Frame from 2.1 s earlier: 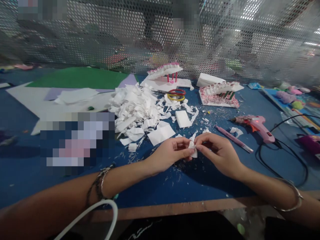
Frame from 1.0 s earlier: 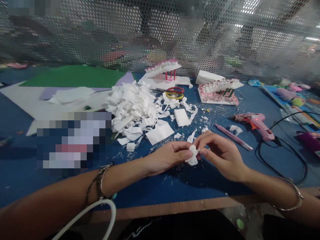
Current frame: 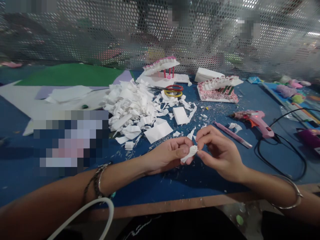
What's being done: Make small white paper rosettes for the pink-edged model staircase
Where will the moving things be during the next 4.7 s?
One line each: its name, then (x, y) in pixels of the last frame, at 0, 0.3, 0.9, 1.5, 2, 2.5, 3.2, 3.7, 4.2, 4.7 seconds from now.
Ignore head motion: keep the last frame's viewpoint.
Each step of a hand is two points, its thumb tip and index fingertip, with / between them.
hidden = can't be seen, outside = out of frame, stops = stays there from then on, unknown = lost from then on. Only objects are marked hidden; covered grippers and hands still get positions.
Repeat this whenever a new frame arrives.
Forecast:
small rolled white paper rosette: (191, 153) (191, 153) (194, 151) (191, 149) (188, 143) (182, 130) (183, 131) stops
pink hot glue gun: (255, 119) (255, 119) (255, 119) (255, 119) (255, 119) (255, 104) (219, 111) (216, 113) stops
left hand: (193, 150)/(192, 151) (195, 150)/(190, 152) (194, 151)/(197, 153) (191, 151)/(192, 151) (186, 142)/(186, 139) (178, 132)/(178, 129) (179, 135)/(180, 134) stops
right hand: (197, 151)/(197, 152) (196, 150)/(197, 151) (197, 149)/(198, 151) (196, 148)/(197, 151) (257, 120)/(270, 126) (261, 114)/(263, 113) (220, 127)/(229, 114) (219, 130)/(224, 115) stops

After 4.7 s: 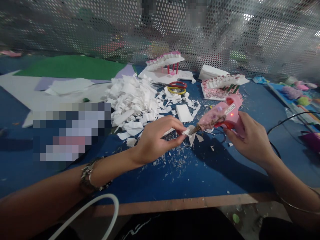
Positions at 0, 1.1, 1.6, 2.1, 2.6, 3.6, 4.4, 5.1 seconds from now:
small rolled white paper rosette: (189, 131) (189, 131) (194, 139) (195, 146) (194, 147) (197, 146) (198, 152) (200, 145)
pink hot glue gun: (225, 113) (248, 99) (249, 112) (252, 114) stops
left hand: (184, 135)/(185, 133) (184, 136)/(185, 134) (186, 145)/(190, 144) (191, 150)/(192, 147) (191, 150)/(193, 148) (195, 153)/(199, 142) (193, 154)/(199, 141) (194, 150)/(194, 151)
right hand: (224, 130)/(229, 117) (244, 114)/(257, 115) (245, 114)/(253, 112) (201, 152)/(201, 149) (202, 153)/(198, 149) (201, 152)/(199, 153) (202, 146)/(202, 148) (201, 154)/(203, 143)

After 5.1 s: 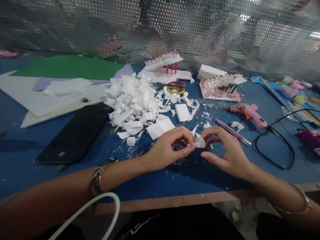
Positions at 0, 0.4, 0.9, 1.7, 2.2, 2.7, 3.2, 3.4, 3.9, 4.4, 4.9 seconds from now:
small rolled white paper rosette: (199, 143) (197, 148) (198, 152) (196, 142) (194, 137) (185, 119) (189, 97) (186, 96) (189, 107) (188, 107) (185, 110)
scissors with red and yellow handles: (174, 87) (174, 87) (174, 87) (174, 87) (168, 86) (209, 78) (221, 122) (212, 135) (201, 133) stops
left hand: (194, 148)/(193, 148) (196, 151)/(193, 148) (195, 153)/(186, 160) (193, 146)/(189, 155) (192, 138)/(190, 149) (181, 119)/(179, 136) (183, 105)/(179, 123) (178, 99)/(177, 119) (184, 109)/(183, 126) (183, 109)/(180, 125) (180, 111)/(179, 124)
right hand: (201, 152)/(202, 141) (201, 152)/(200, 152) (199, 157)/(198, 155) (172, 87)/(172, 82) (170, 89)/(170, 84) (199, 84)/(202, 89) (212, 138)/(204, 130) (207, 149)/(198, 131) (193, 149)/(193, 131) (190, 143)/(202, 136) (188, 134)/(205, 139)

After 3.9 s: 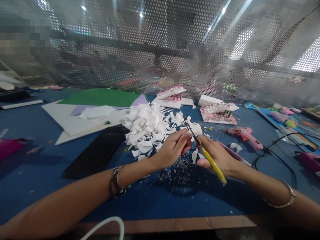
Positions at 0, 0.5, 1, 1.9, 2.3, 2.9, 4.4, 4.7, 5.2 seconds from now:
small rolled white paper rosette: (193, 131) (192, 130) (190, 133) (194, 153) (197, 156) hidden (198, 161) (198, 183) (200, 176)
pink pen: (235, 155) (235, 155) (235, 155) (235, 155) (235, 155) (235, 155) (235, 155) (235, 155) (230, 150)
left hand: (190, 132)/(188, 145) (189, 132)/(186, 145) (186, 133)/(185, 144) (196, 154)/(187, 159) (200, 159)/(193, 150) (199, 156)/(197, 162) (200, 168)/(200, 165) (201, 188)/(197, 187) (200, 181)/(205, 175)
right hand: (197, 164)/(196, 151) (194, 160)/(204, 155) (193, 153)/(207, 158) (203, 144)/(210, 146) (197, 163)/(191, 154) (196, 158)/(191, 157) (224, 134)/(222, 134) (217, 149)/(215, 147) (226, 146)/(226, 142)

